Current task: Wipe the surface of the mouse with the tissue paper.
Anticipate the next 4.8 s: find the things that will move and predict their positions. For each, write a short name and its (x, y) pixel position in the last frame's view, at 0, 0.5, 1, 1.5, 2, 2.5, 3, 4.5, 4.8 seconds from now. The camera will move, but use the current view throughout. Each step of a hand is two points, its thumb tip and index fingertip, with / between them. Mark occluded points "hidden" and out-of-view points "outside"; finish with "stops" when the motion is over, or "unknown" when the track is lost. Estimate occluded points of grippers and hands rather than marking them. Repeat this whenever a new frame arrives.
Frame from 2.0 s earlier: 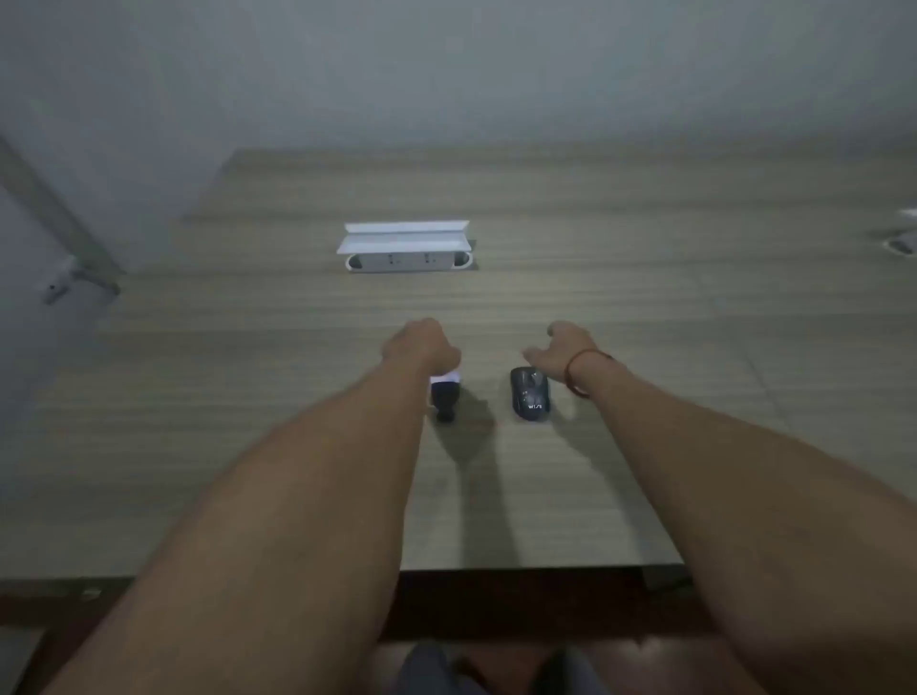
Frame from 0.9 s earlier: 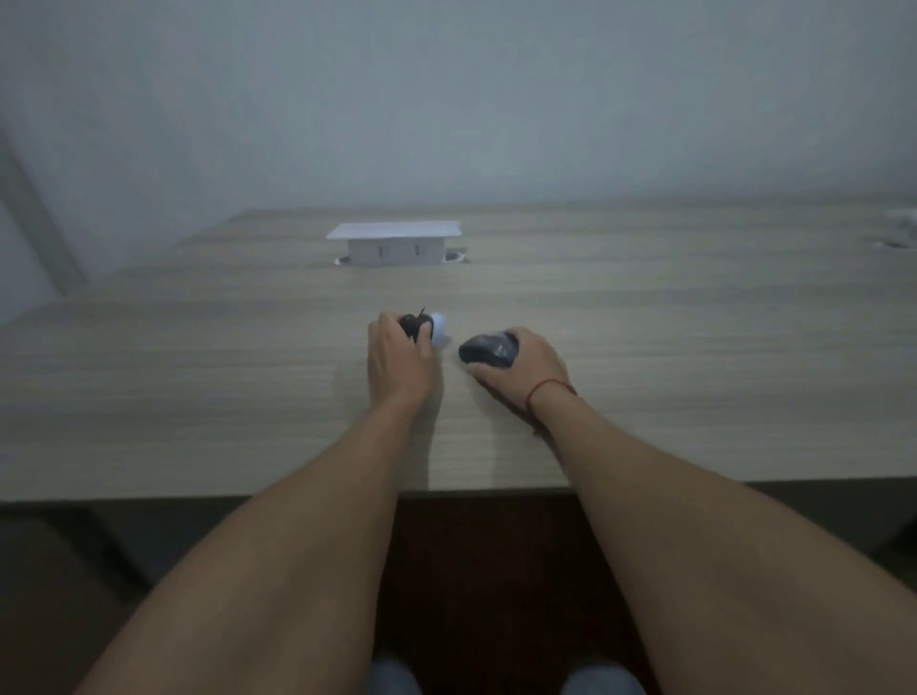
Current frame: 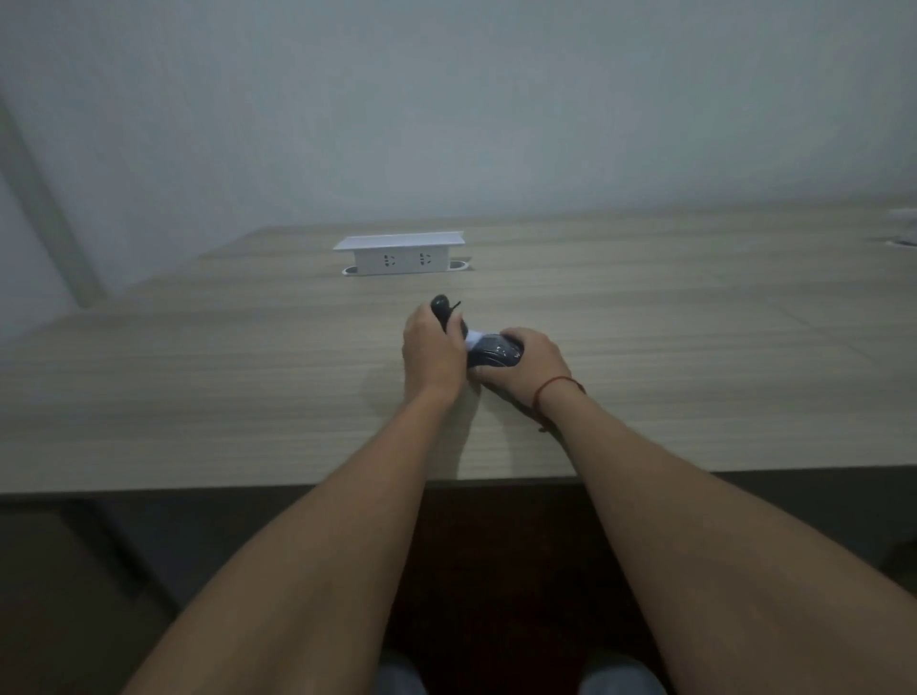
left hand: (456, 309)/(445, 316) (460, 306)/(448, 313) (450, 295)/(442, 306) (440, 308)/(427, 314) (433, 311)/(425, 318) (446, 307)/(438, 314) (448, 309)/(440, 316) (448, 311)/(443, 320) (449, 314)/(441, 324)
right hand: (468, 372)/(491, 340) (470, 370)/(492, 341) (471, 370)/(501, 325) (481, 376)/(504, 330) (466, 347)/(514, 329) (466, 345)/(511, 326) (466, 368)/(501, 340) stops

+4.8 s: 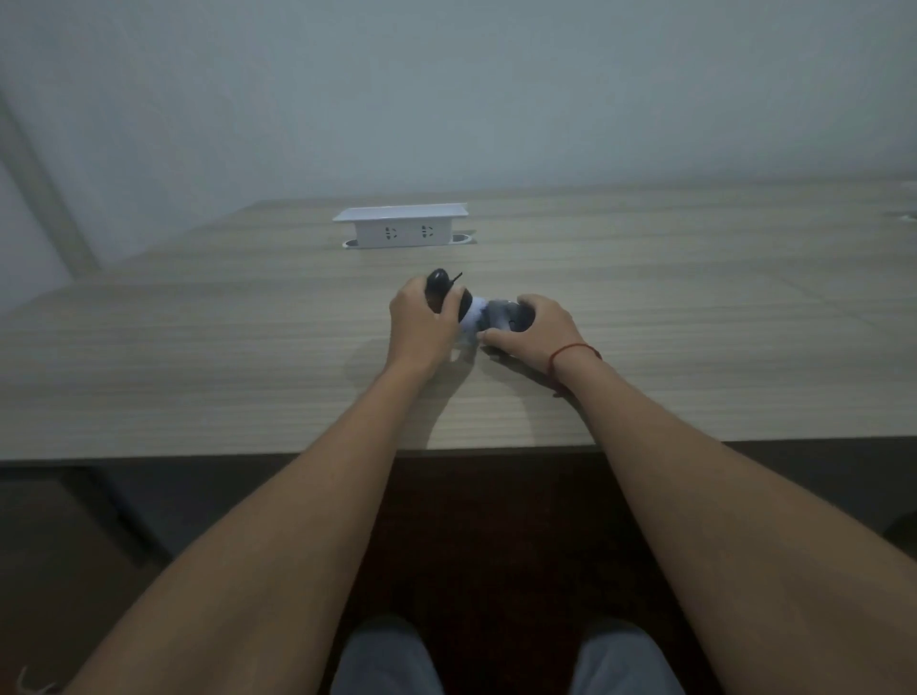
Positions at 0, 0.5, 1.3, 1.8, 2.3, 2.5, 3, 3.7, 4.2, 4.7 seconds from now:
black-handled brush with white bristles: (457, 298) (465, 303) (462, 297) (445, 304) (455, 310) (475, 321) (467, 319) (449, 281) (448, 310) (446, 293)
left hand: (455, 284)/(446, 294) (462, 284)/(453, 291) (455, 276)/(445, 287) (437, 286)/(422, 294) (447, 289)/(434, 304) (473, 302)/(473, 321) (468, 305)/(463, 313) (443, 260)/(437, 275) (451, 280)/(431, 288) (446, 267)/(433, 279)
right hand: (478, 337)/(505, 313) (479, 337)/(507, 308) (487, 338)/(502, 303) (496, 318)/(512, 306) (496, 310)/(514, 313) (500, 306)/(522, 307) (494, 313)/(518, 306) (492, 341)/(496, 303) (471, 318)/(507, 293) (486, 351)/(512, 308)

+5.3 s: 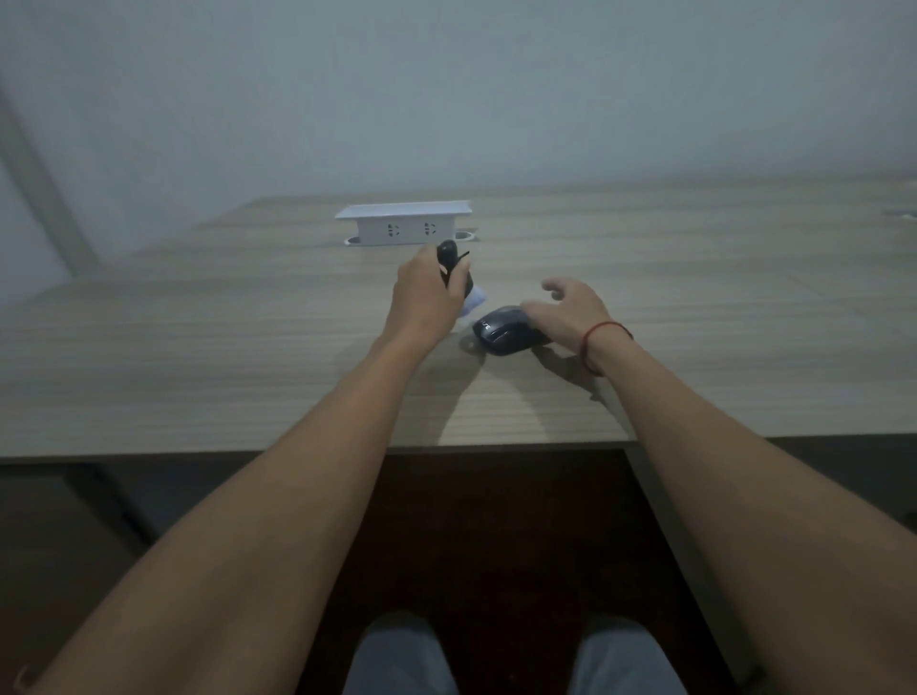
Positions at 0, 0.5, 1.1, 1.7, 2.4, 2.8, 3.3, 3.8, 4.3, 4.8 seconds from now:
black-handled brush with white bristles: (460, 279) (457, 276) (460, 284) (476, 272) (452, 299) (448, 310) (439, 303) (443, 317) (441, 318) (440, 309)
black computer mouse: (510, 330) (499, 325) (495, 325) (496, 327) (493, 327) stops
left hand: (463, 256)/(450, 269) (459, 255)/(449, 266) (466, 262)/(450, 270) (485, 253)/(474, 262) (453, 279)/(441, 289) (454, 289)/(440, 304) (441, 279)/(426, 291) (441, 290)/(428, 305) stops
right hand: (523, 302)/(539, 285) (464, 330)/(508, 316) (464, 330)/(516, 286) (467, 334)/(517, 277) (461, 338)/(512, 281) (470, 323)/(492, 304) (479, 315)/(487, 317) (490, 305)/(490, 331) (492, 305)/(492, 328) (451, 335)/(479, 315)

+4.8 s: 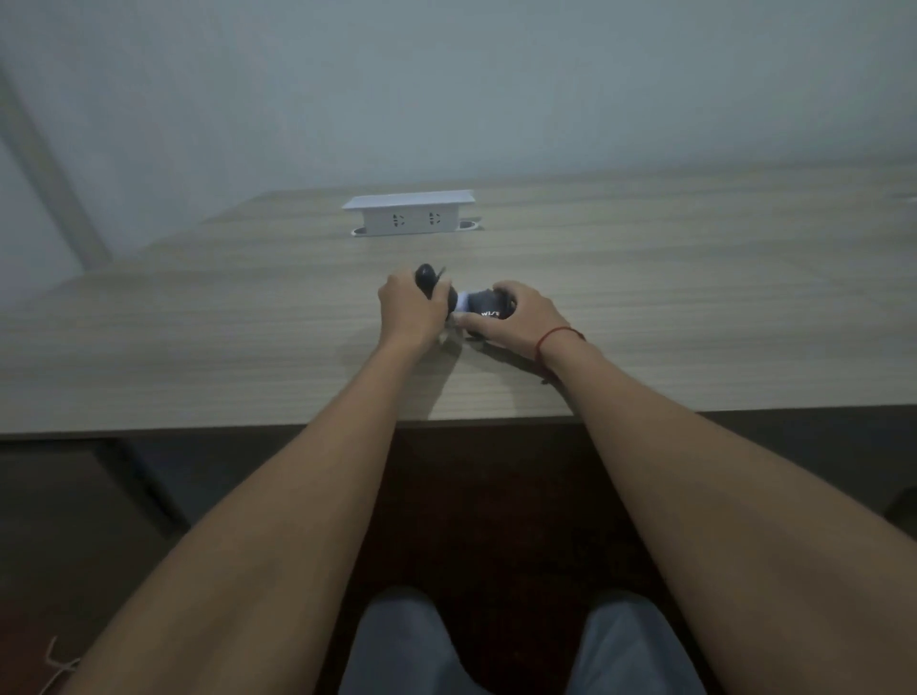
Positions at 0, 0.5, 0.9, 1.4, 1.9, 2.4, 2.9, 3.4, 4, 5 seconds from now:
black-handled brush with white bristles: (444, 294) (457, 271) (443, 280) (462, 268) (455, 284) (454, 282) (440, 288) (432, 268) (452, 271) (459, 270)
left hand: (444, 274)/(435, 287) (455, 251)/(444, 258) (457, 255)/(439, 264) (470, 251)/(456, 257) (457, 267)/(444, 279) (458, 267)/(447, 278) (439, 269)/(427, 280) (430, 252)/(420, 257) (453, 249)/(440, 270) (463, 255)/(449, 267)
right hand: (454, 317)/(482, 300) (466, 326)/(484, 300) (465, 326)/(485, 299) (463, 325)/(491, 306) (479, 289)/(497, 298) (515, 283)/(509, 305) (505, 285)/(506, 309) (487, 276)/(506, 302) (462, 308)/(502, 314) (466, 308)/(505, 314)

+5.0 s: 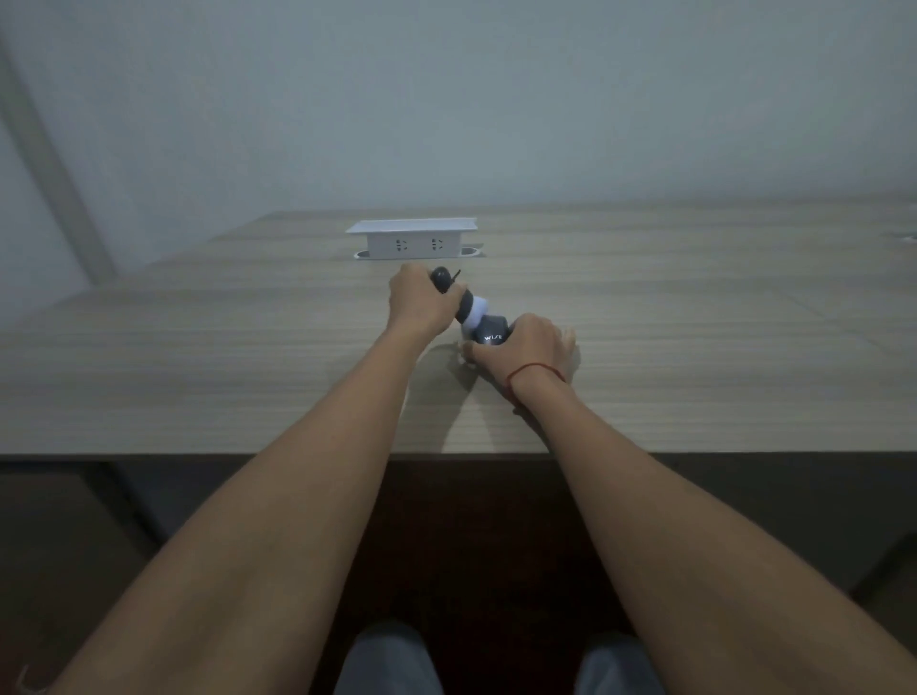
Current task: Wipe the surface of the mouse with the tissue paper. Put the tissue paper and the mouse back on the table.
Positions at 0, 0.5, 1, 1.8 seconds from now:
black-handled brush with white bristles: (458, 299) (428, 329) (435, 326) (442, 314)
black computer mouse: (491, 331) (494, 329) (501, 321) (511, 314)
left hand: (463, 285)/(449, 296) (436, 327)/(410, 341) (446, 327)/(429, 339) (473, 328)/(424, 321)
right hand: (465, 337)/(503, 344) (470, 332)/(515, 336) (490, 321)/(507, 322) (486, 326)/(548, 309)

